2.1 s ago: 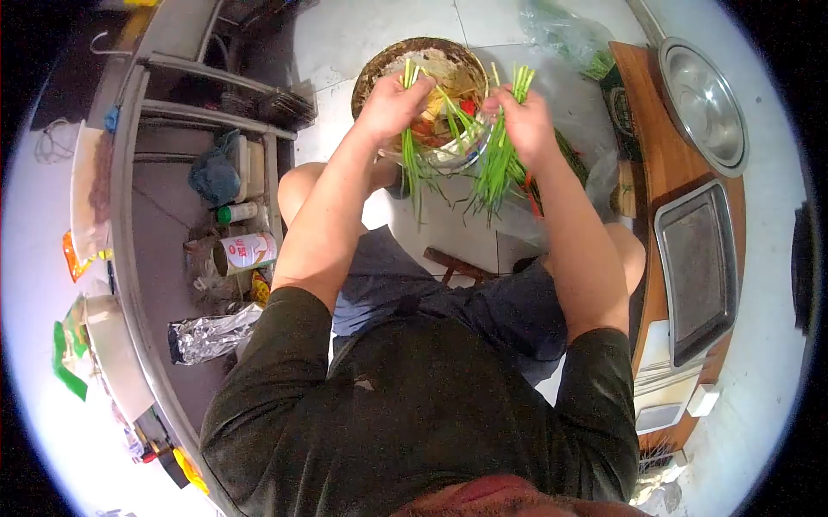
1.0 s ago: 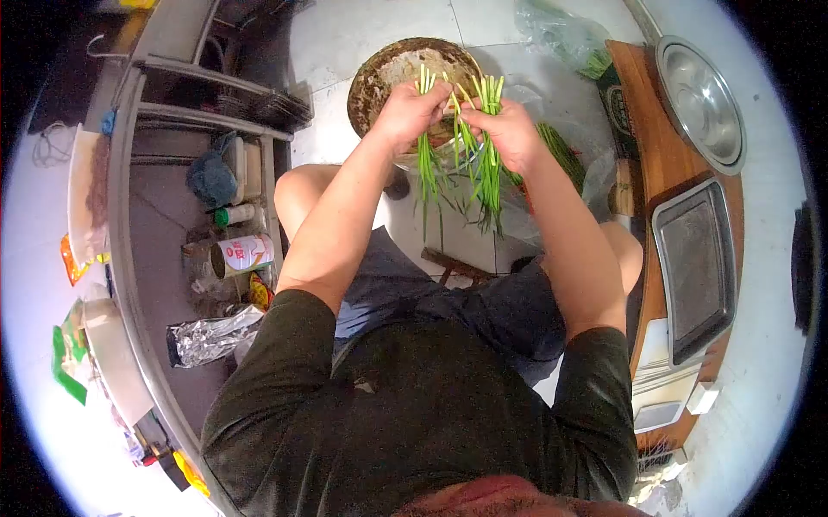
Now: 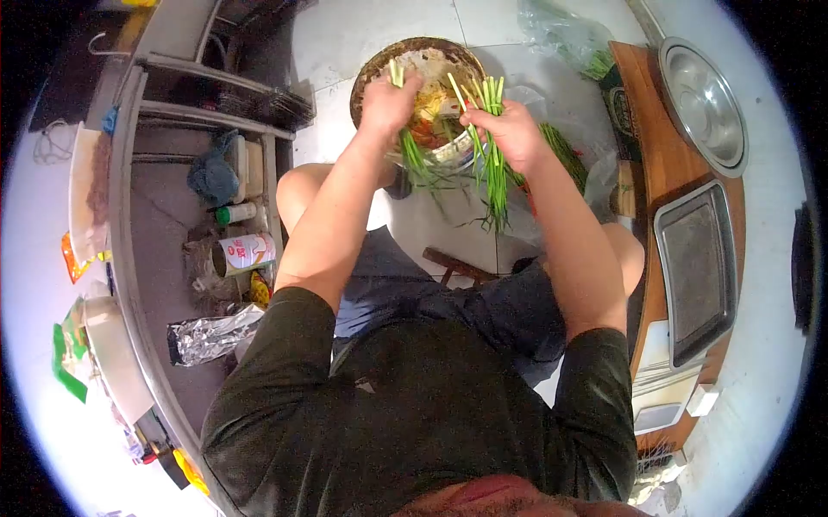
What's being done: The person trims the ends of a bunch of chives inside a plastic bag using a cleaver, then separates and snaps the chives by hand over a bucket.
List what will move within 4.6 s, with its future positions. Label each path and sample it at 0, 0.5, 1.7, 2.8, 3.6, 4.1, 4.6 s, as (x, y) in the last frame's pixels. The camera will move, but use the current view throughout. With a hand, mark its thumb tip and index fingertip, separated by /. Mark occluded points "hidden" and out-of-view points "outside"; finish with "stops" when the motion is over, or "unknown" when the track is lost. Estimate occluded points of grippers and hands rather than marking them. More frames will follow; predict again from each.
small bunch of green chives: (408, 137) (423, 151) (422, 144) (407, 139) (449, 150) (435, 152) (418, 140)
left hand: (423, 78)/(420, 82) (452, 100)/(455, 109) (440, 89)/(443, 95) (416, 80)/(415, 91) (449, 94)/(454, 103) (462, 109)/(462, 111) (421, 80)/(424, 86)

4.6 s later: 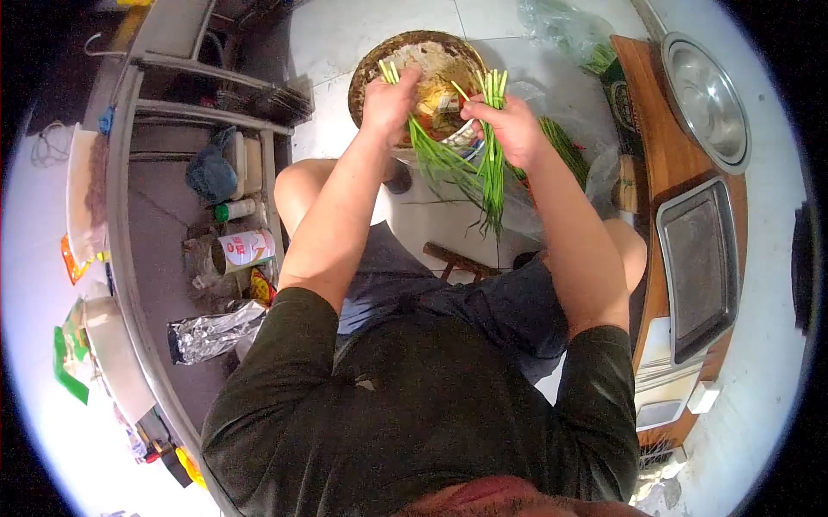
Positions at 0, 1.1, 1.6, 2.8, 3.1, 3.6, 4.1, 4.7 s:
small bunch of green chives: (418, 134) (397, 146) (398, 149) (424, 136) (431, 141) (419, 133) (405, 131) (432, 155)
left hand: (421, 74)/(424, 80) (423, 98)/(413, 111) (425, 99)/(417, 114) (447, 78)/(445, 87) (457, 86)/(456, 96) (439, 83)/(440, 86) (405, 63)/(401, 71) (458, 97)/(459, 103)

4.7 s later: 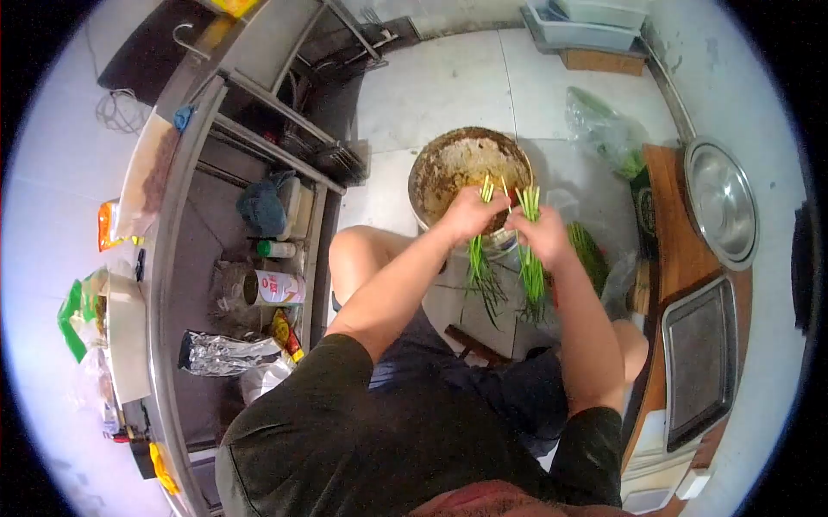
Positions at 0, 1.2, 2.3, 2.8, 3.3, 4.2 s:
small bunch of green chives: (476, 248) (459, 241) (477, 244) (477, 244) (463, 243) (473, 237)
left hand: (507, 201)/(506, 207) (487, 188)/(478, 202) (495, 189)/(497, 197) (496, 190)/(493, 198) (485, 193)/(484, 200) (495, 195)/(494, 199)

